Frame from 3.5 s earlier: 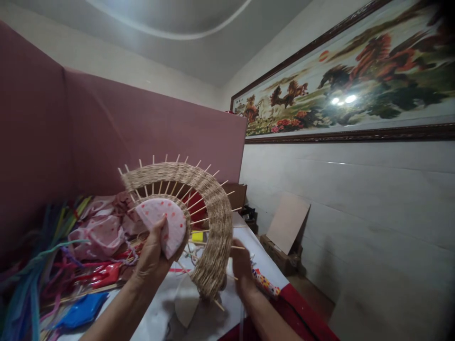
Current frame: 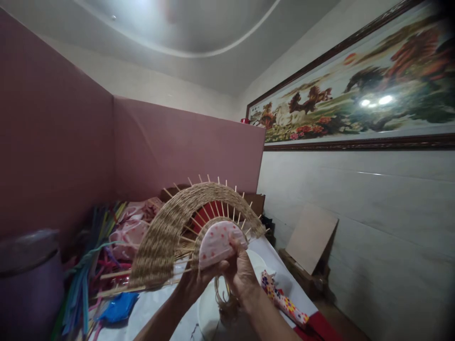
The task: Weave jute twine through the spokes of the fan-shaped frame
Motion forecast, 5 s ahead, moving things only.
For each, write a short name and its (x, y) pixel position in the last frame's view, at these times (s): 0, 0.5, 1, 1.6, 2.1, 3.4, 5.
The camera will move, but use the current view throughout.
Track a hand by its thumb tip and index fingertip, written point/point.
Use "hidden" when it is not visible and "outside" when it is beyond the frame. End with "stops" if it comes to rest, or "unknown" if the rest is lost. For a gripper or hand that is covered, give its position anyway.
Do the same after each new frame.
fan-shaped woven frame with pink dotted center: (199, 232) (201, 259) (215, 264) (228, 259) (230, 258) (235, 254) (239, 253)
right hand: (229, 237)/(224, 236) (236, 252)/(231, 248) (243, 250)/(236, 250) (254, 244)/(245, 242) (253, 246)/(247, 243) (258, 243)/(252, 241) (263, 247)/(257, 242)

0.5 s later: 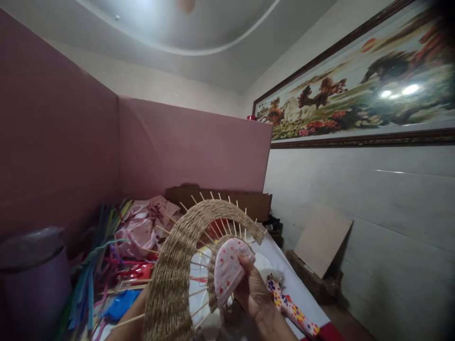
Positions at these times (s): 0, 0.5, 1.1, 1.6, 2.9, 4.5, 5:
fan-shaped woven frame with pink dotted center: (203, 260) (217, 266) (230, 261) (233, 259) (238, 256) (243, 255) (242, 253)
right hand: (239, 254)/(234, 250) (246, 253)/(239, 252) (258, 246)/(249, 243) (257, 248)/(251, 245) (262, 246)/(256, 243) (268, 249)/(262, 243) (269, 248)/(264, 243)

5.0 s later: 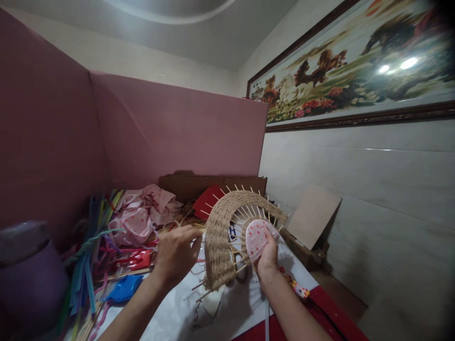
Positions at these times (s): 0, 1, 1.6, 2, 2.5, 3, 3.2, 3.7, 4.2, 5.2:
fan-shaped woven frame with pink dotted center: (238, 234) (243, 232) (245, 228) (249, 225) (252, 224) (253, 224) (254, 223) (257, 222) (258, 221) (265, 217)
left hand: (200, 236)/(204, 238) (209, 242)/(210, 246) (201, 228)/(209, 247) (206, 230)/(212, 249) (211, 237)/(202, 259) (211, 238)/(204, 259) (211, 239)/(208, 258) (207, 239)/(209, 255) (202, 234)/(215, 247) (220, 250)/(221, 250)
right hand: (264, 228)/(259, 224) (268, 230)/(262, 224) (270, 230)/(264, 224) (275, 229)/(269, 224) (277, 228)/(270, 223) (277, 228)/(270, 224) (279, 229)/(272, 224) (282, 229)/(275, 225) (283, 229)/(274, 224) (290, 227)/(284, 223)

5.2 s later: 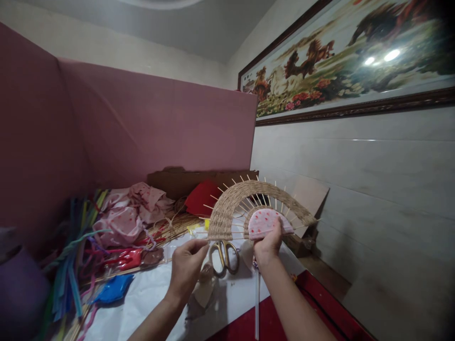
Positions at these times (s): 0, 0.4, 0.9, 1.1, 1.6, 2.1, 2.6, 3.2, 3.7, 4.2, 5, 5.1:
fan-shaped woven frame with pink dotted center: (255, 210) (251, 211) (245, 214) (244, 214) (242, 214) (243, 215) (239, 216) (235, 220) (230, 225) (232, 225) (226, 230) (225, 231)
small bundle of jute twine: (205, 274) (198, 272) (175, 285) (177, 284) (184, 284) (186, 284) (177, 284) (168, 287) (163, 282) (173, 274) (161, 277) (167, 272)
left hand: (209, 245)/(210, 245) (200, 241)/(200, 245) (196, 236)/(189, 239) (194, 235)/(190, 240) (209, 242)/(208, 242) (207, 241)/(208, 241) (200, 240)/(201, 237) (192, 238)/(192, 240) (192, 246)/(188, 248) (193, 241)/(195, 244) (186, 235)/(183, 238) (184, 233)/(179, 236)
right hand: (278, 218)/(272, 215) (272, 217)/(267, 215) (267, 218)/(261, 215) unknown

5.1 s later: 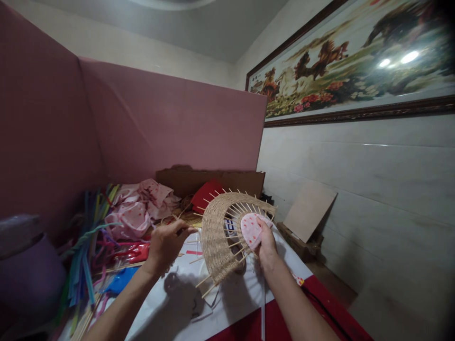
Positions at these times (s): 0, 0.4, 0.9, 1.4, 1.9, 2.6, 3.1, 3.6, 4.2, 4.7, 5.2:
fan-shaped woven frame with pink dotted center: (232, 230) (229, 235) (229, 235) (226, 238) (225, 240) (224, 244) (222, 246) (222, 248) (220, 252) (220, 255) (220, 257)
small bundle of jute twine: (177, 266) (190, 254) (182, 262) (179, 249) hidden hidden hidden hidden hidden hidden hidden
left hand: (193, 229)/(188, 232) (191, 228)/(189, 230) (195, 231)/(192, 235) (191, 231)/(189, 233) (185, 227)/(183, 230) (183, 226)/(184, 229) (185, 231)/(186, 232) (188, 230)/(188, 232) (178, 227)/(180, 229) (182, 227)/(179, 229) (176, 225)/(176, 227)
right hand: (255, 219)/(251, 217) (251, 222)/(248, 217) (251, 221)/(246, 217) (248, 221)/(241, 218) (247, 222)/(241, 219) (245, 222)/(239, 220) (244, 222)/(240, 221) (243, 223)/(236, 221) (240, 225)/(234, 224) (238, 226)/(232, 227) (237, 227)/(230, 229)

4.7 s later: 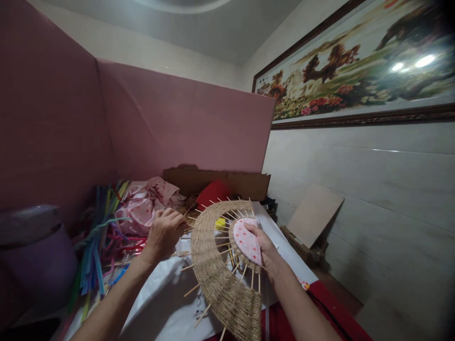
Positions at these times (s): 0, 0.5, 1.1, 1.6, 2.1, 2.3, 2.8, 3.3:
fan-shaped woven frame with pink dotted center: (225, 254) (225, 256) (223, 256) (222, 260) (221, 263) (218, 266) stops
left hand: (190, 224)/(186, 226) (183, 222)/(183, 224) (188, 228)/(189, 228) (182, 224)/(179, 227) (181, 223)/(181, 225) (179, 224)/(181, 225) (173, 220)/(174, 223) (185, 232)/(186, 229)
right hand: (244, 226)/(237, 227) (243, 227)/(235, 228) (242, 228)/(234, 230) (240, 232)/(232, 235) (239, 233)/(232, 238) (238, 236)/(231, 241) (239, 234)/(231, 237) (237, 234)/(229, 239)

